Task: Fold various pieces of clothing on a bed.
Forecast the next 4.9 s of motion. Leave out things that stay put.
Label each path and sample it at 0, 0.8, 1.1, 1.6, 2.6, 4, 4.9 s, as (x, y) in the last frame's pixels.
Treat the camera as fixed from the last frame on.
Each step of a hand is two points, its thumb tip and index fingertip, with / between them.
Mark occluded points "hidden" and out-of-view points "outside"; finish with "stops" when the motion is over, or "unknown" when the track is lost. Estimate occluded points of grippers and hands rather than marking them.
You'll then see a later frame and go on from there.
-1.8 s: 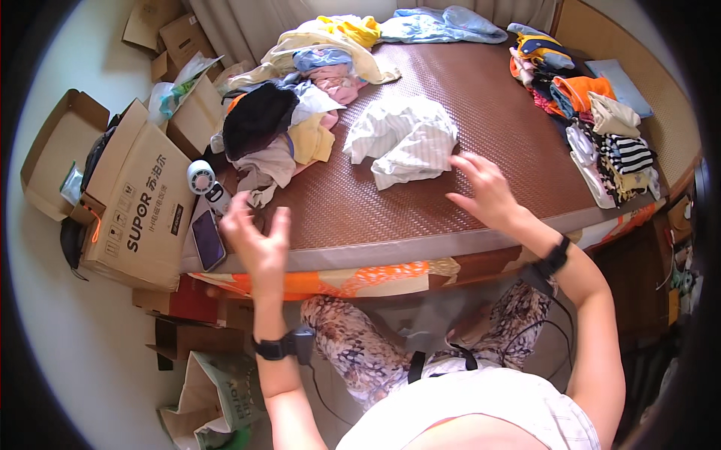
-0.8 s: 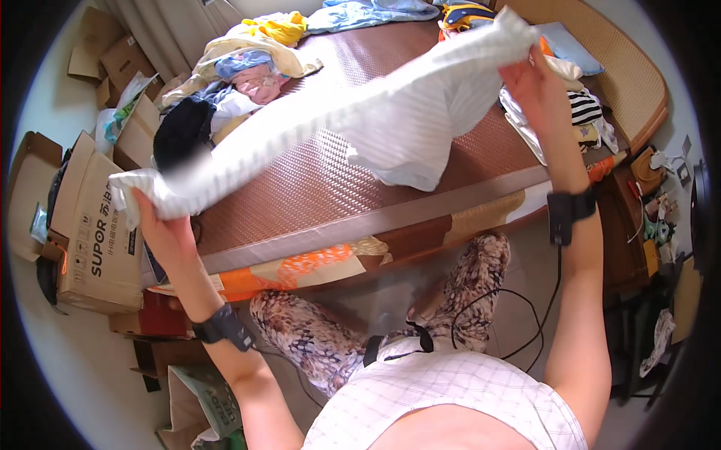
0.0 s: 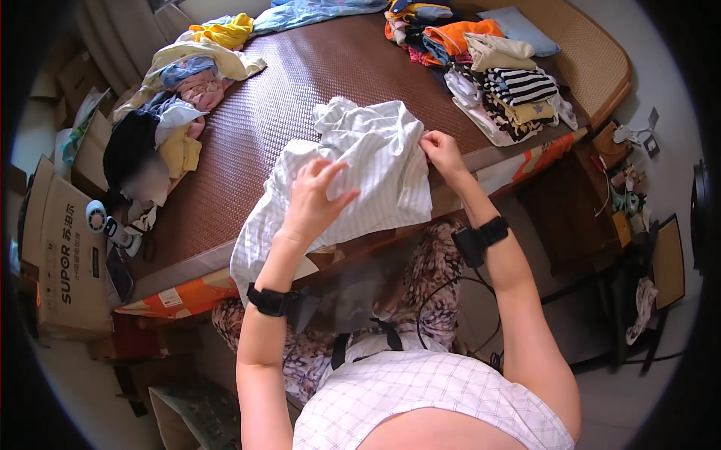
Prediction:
white striped long-sleeve shirt: (355, 174) (341, 200) (337, 210) (290, 228) (346, 252) (300, 241) (290, 179)
left hand: (347, 179)/(342, 164) (286, 197)/(299, 190) (256, 188)/(293, 175) (204, 235)/(199, 196) (327, 300)/(330, 259) (243, 207)/(242, 177) (266, 161)/(261, 143)
right hand: (421, 142)/(416, 143) (421, 191)/(412, 198) (429, 170)/(433, 165) (368, 159)/(351, 156) (342, 166)/(327, 173) (297, 212)/(296, 195) (281, 144)/(274, 147)

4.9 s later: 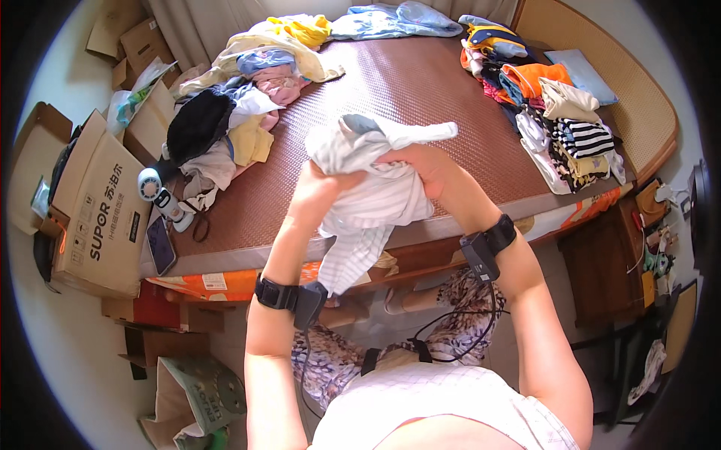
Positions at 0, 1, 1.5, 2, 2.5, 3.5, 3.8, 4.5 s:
white striped long-sleeve shirt: (370, 189) (388, 206) (390, 208) (389, 209) (393, 210) (364, 192) (363, 187) (372, 181)
left hand: (359, 169)/(354, 149) (415, 245)/(418, 216) (407, 232)/(398, 201) (375, 212)/(394, 190) (347, 192)/(333, 187) (308, 197)/(298, 182) (347, 199)/(336, 190) (379, 167)/(337, 121)
right hand: (377, 155)/(367, 156) (416, 191)/(423, 176) (422, 201)/(430, 190) (411, 215)/(399, 188) (434, 188)/(402, 183) (416, 186)/(430, 209) (389, 177)/(390, 177) (386, 129)/(376, 127)

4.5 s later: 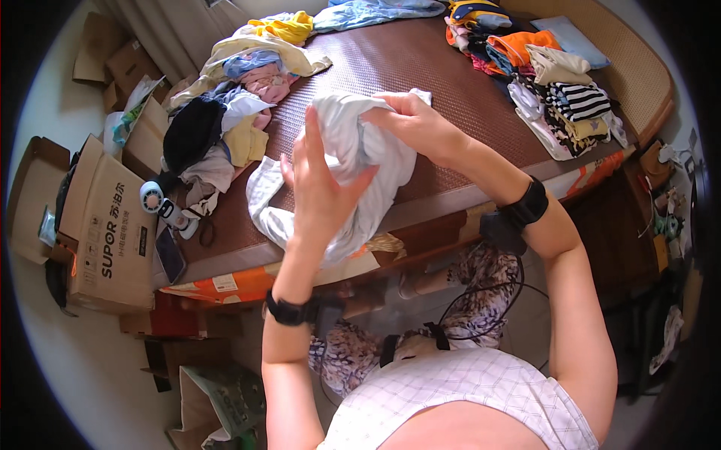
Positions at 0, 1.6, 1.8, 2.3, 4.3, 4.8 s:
white striped long-sleeve shirt: (355, 169) (369, 189) (391, 189) (395, 216) (399, 222) (412, 219)
left hand: (361, 153)/(312, 115) (335, 167)/(329, 149) (393, 193)/(389, 161) (449, 233)/(443, 209) (455, 240)/(450, 212) (408, 198)/(404, 172)
right hand: (361, 115)/(352, 115) (403, 154)/(383, 144) (402, 161)/(406, 148) (442, 198)/(443, 185) (450, 188)/(456, 182) (453, 204)/(420, 183)

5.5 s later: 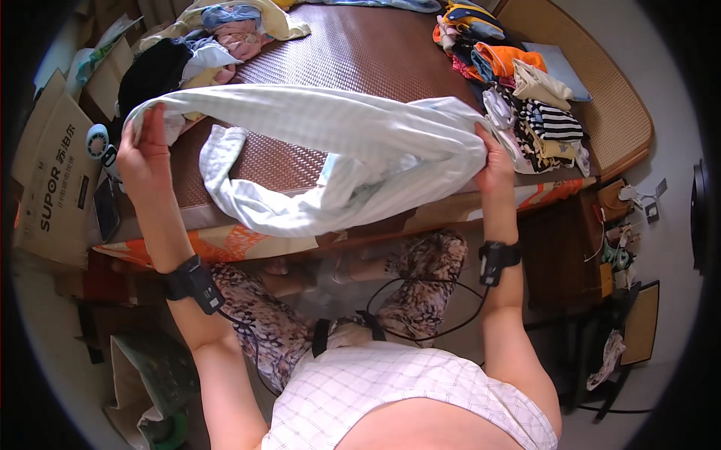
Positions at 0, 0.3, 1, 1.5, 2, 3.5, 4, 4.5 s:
white striped long-sleeve shirt: (366, 152) (353, 176) (310, 162) (299, 157) (311, 91) (413, 218) (443, 248) (452, 216)
left hand: (132, 120)/(148, 106) (214, 120)/(208, 104) (176, 72)/(187, 71) (106, 106)/(118, 90) (178, 208)/(185, 186) (121, 113)/(117, 101) (171, 64)/(178, 19) unknown
right hand: (481, 125)/(468, 121) (477, 139)/(471, 139) (424, 189)/(385, 184) (486, 97)/(477, 89) (483, 112)/(475, 101) (658, 193)/(653, 171) (650, 228)/(651, 223) (672, 186)/(673, 170)

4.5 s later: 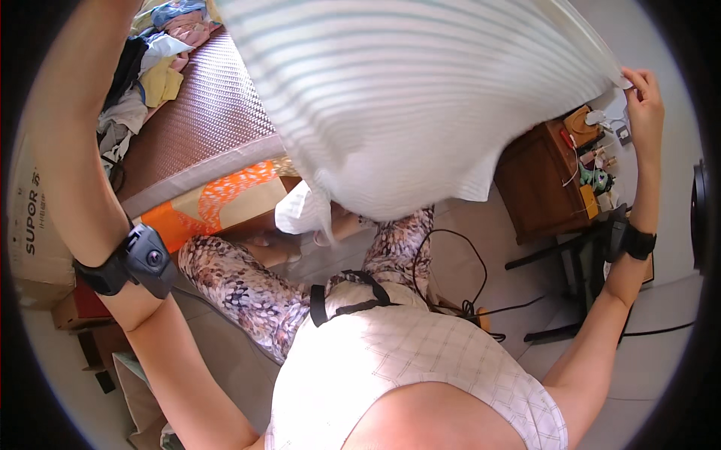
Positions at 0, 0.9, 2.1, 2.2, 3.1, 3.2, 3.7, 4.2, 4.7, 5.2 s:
white striped long-sleeve shirt: (400, 101) (265, 108) (294, 110) (295, 110) (297, 105) (295, 104) (291, 105) (290, 108) (294, 109) (296, 103)
left hand: outside (188, 181)/(173, 164) (227, 121)/(213, 108) (229, 120)/(213, 108) (226, 121)/(208, 110) (244, 112)/(225, 104) (246, 130)/(227, 116) (245, 111)/(241, 96) (224, 108)/(212, 96) (226, 150)/(214, 133)
right hand: (626, 78)/(624, 65) (191, 86)/(193, 64) (363, 40)/(369, 41) (366, 45)/(372, 46) (373, 105)/(382, 89) (373, 98)/(383, 85) (352, 106)/(362, 86) (241, 125)/(239, 107) (350, 59)/(366, 46) (369, 111)/(384, 87)

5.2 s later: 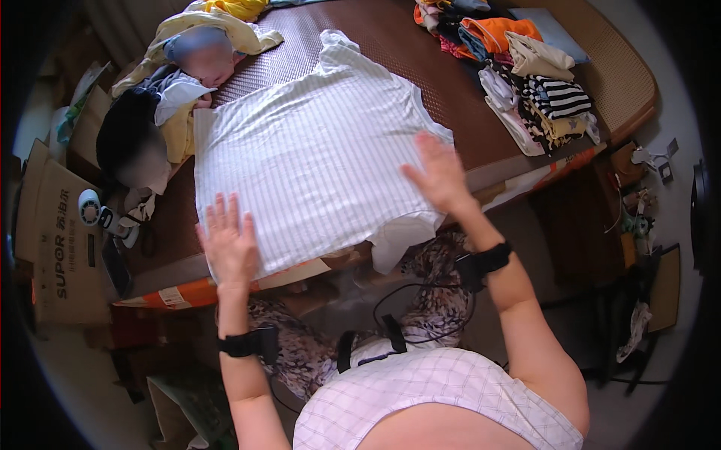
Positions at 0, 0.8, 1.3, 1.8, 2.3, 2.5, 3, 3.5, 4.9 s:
white striped long-sleeve shirt: (321, 160) (321, 174) (311, 130) (317, 145) (323, 159) (314, 157) (312, 154) (320, 152) (312, 155)
left hand: (245, 215)/(230, 193) (214, 278)/(223, 262) (205, 201)/(209, 212) (206, 211)/(207, 225) (210, 224)/(205, 234) (207, 211)/(202, 220) (208, 215)/(201, 223) (312, 199)/(306, 178) (240, 206)/(206, 188)
right hand: (406, 166)/(422, 133) (403, 297)/(398, 292) (418, 115)/(428, 112) (457, 143)/(451, 144) (442, 158)/(450, 164) (420, 151)/(431, 153) (420, 147)/(431, 144) (359, 194)/(355, 179) (312, 198)/(288, 188)

